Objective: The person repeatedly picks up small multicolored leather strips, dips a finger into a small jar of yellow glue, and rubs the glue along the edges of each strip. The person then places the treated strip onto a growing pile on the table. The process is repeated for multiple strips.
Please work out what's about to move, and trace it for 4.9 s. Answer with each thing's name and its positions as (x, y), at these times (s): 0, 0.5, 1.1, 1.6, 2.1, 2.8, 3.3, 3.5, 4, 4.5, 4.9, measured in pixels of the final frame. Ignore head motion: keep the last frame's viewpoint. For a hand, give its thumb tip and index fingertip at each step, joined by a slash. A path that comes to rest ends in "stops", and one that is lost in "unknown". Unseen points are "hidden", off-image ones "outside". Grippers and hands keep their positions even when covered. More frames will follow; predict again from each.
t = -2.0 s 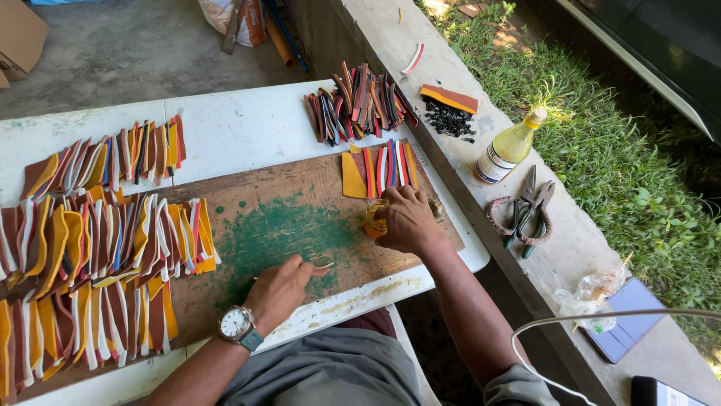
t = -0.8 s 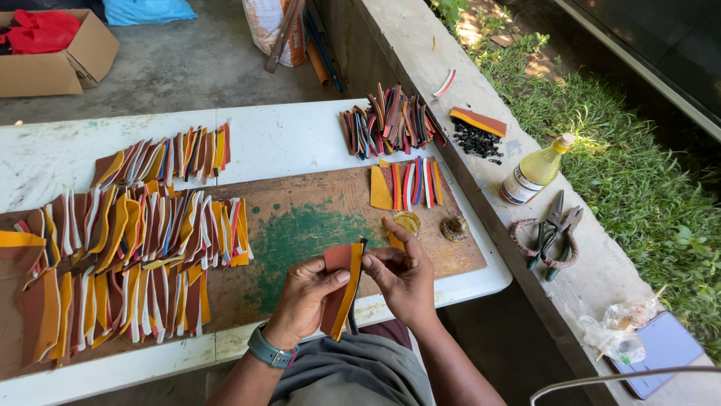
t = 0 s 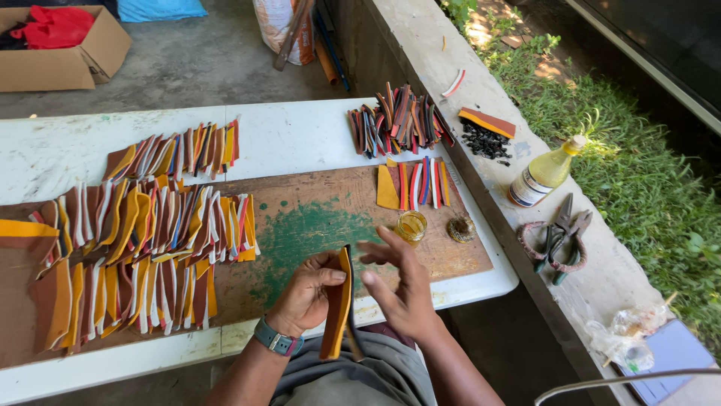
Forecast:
brown, yellow and black leather strip bunch: (339, 302) (338, 322) (328, 326) (335, 314) (335, 313) (333, 316) (334, 317) (337, 313) (339, 295) (342, 275) (330, 263)
left hand: (341, 273)/(347, 259) (339, 295)/(343, 278) (332, 298)/(340, 275) (335, 282)/(342, 269) (336, 283)/(338, 269) (337, 287)/(341, 272) (336, 286)/(340, 276) (334, 284)/(337, 269) (332, 275)/(329, 263) (338, 276)/(341, 264) (326, 267)/(330, 257)
right hand: (364, 271)/(379, 225) (361, 310)/(355, 258) (361, 307)/(358, 257) (419, 244)/(417, 224) (409, 244)/(417, 226) (367, 341)/(353, 291) (364, 343)/(349, 288) (363, 347)/(355, 297) (354, 323)/(372, 263) (376, 284)/(398, 228) (412, 251)/(413, 224)

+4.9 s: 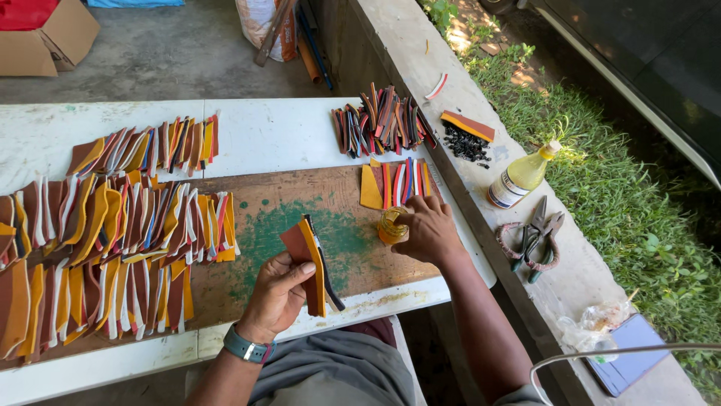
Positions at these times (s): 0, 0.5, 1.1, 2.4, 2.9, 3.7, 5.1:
brown, yellow and black leather strip bunch: (311, 264) (308, 258) (312, 248) (306, 271) (307, 277) (307, 286) (307, 274)
left hand: (307, 267)/(312, 257) (306, 263)/(311, 254) (310, 252)/(313, 242) (308, 277)/(307, 253) (307, 278)/(310, 254) (306, 290)/(311, 265) (306, 281)/(308, 263)
right hand: (395, 252)/(397, 224) (405, 253)/(406, 225) (336, 287)/(361, 245) (332, 308)/(331, 260) (328, 319)/(324, 281) (335, 334)/(325, 286) (401, 238)/(403, 223)

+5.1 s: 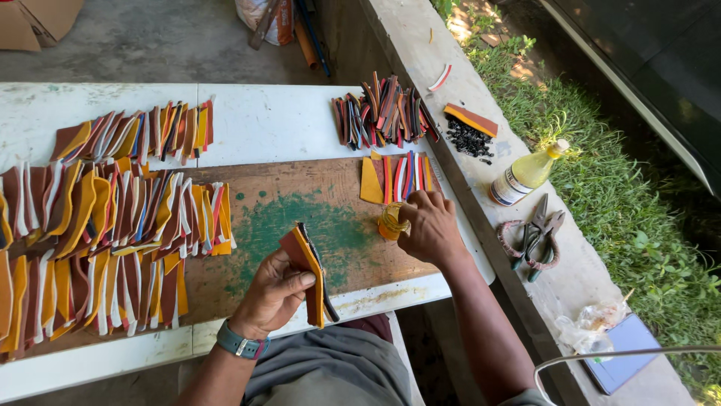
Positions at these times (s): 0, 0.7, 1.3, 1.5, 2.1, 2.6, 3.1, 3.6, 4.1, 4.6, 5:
brown, yellow and black leather strip bunch: (309, 271) (314, 260) (313, 259) (311, 263) (309, 264) (304, 254) (294, 243) (299, 251) (304, 254) (294, 248) (302, 260)
left hand: (308, 278)/(310, 260) (313, 266)/(312, 244) (312, 266)/(311, 250) (313, 267)/(312, 252) (311, 267)/(309, 253) (304, 257)/(299, 240) (304, 264)/(303, 244) (302, 272)/(305, 252) (306, 275)/(309, 255) (303, 268)/(307, 255) (305, 278)/(311, 256)
right hand: (403, 235)/(404, 220) (395, 246)/(393, 223) (355, 319)/(348, 262) (347, 313)/(342, 261) (333, 321)/(330, 274) (332, 289)/(353, 242) (402, 241)/(406, 219) (392, 237)/(398, 223) (343, 338)/(325, 288) (331, 345)/(328, 296) (331, 330)/(328, 280)

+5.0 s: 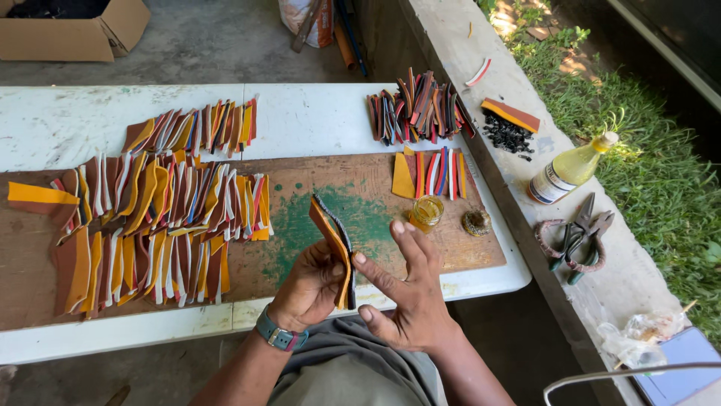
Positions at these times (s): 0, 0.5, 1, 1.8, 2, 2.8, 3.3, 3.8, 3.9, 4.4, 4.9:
brown, yellow and black leather strip bunch: (337, 248) (335, 248) (345, 260) (346, 270) (343, 265) (390, 192) (414, 178) (401, 179) stops
left hand: (339, 266)/(345, 245) (338, 266)/(344, 246) (346, 279)/(352, 259) (348, 287)/(356, 265) (345, 283)/(353, 262) (376, 191)/(388, 182) (408, 177)/(415, 176) (387, 186)/(406, 173) (377, 204)/(392, 191) (237, 273)/(233, 263) (59, 277)/(52, 271)
right hand: (363, 315)/(361, 267) (365, 347)/(362, 301) (370, 312)/(366, 261) (361, 315)/(359, 266) (368, 320)/(365, 269) (481, 225)/(482, 208) (479, 232)/(485, 212) (476, 240)/(485, 221) (476, 240)/(487, 223) (316, 249)/(330, 208) (316, 249)/(326, 214)

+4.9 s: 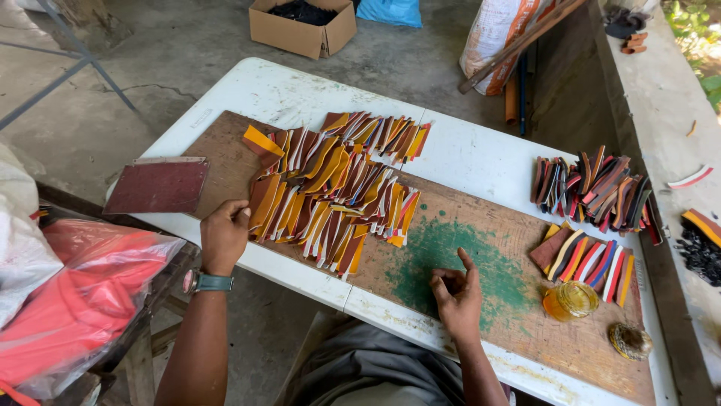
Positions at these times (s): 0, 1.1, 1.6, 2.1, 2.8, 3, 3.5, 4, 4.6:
brown, yellow and white leather strip bunch: (263, 203) (268, 194) (385, 225) (490, 275) (480, 304) (490, 287) (486, 283) (483, 282) (471, 313)
left hand: (248, 208)/(245, 201) (256, 217)/(257, 199) (363, 239)/(362, 225) (469, 302)/(470, 260) (453, 294)/(484, 280) (457, 276)/(465, 233) (485, 287)/(487, 278) (484, 286)/(484, 271) (442, 304)/(443, 302)
right hand: (438, 280)/(462, 252) (437, 281)/(461, 253) (443, 281)/(477, 251) (478, 289)/(521, 268) (491, 313)/(533, 269) (505, 303)/(549, 277) (492, 312)/(541, 292) (511, 327)/(566, 302) (559, 337)/(571, 306)

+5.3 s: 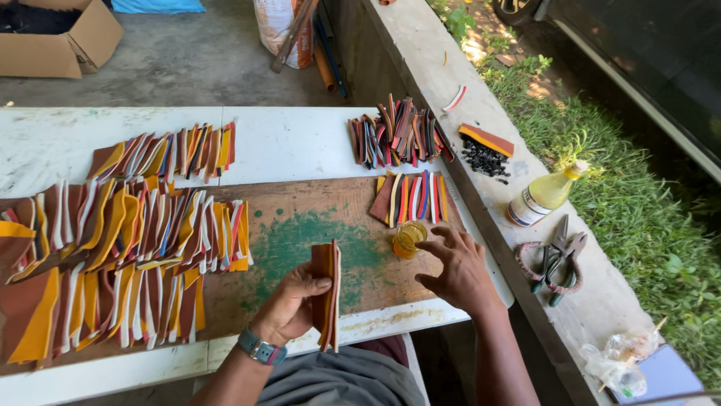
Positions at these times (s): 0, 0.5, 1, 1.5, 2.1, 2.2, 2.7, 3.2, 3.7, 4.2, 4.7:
brown, yellow and white leather strip bunch: (327, 293) (339, 315) (334, 316) (332, 315) (333, 316) (330, 309) (331, 297) (331, 298) (334, 307) (323, 292) (317, 276)
left hand: (325, 282)/(332, 272) (342, 303)/(353, 280) (338, 303)/(347, 281) (335, 301)/(344, 275) (335, 305)/(345, 279) (333, 300)/(341, 274) (332, 288)/(335, 276) (330, 288)/(334, 278) (336, 292)/(341, 278) (326, 282)/(328, 269) (316, 270)/(310, 253)
right hand: (419, 280)/(418, 243) (381, 330)/(371, 275) (370, 335)/(364, 284) (366, 333)/(361, 287) (364, 332)/(362, 273) (356, 358)/(349, 303) (417, 266)/(415, 238) (415, 296)/(412, 265) (370, 358)/(358, 306) (343, 371)/(357, 315) (334, 332)/(368, 287)

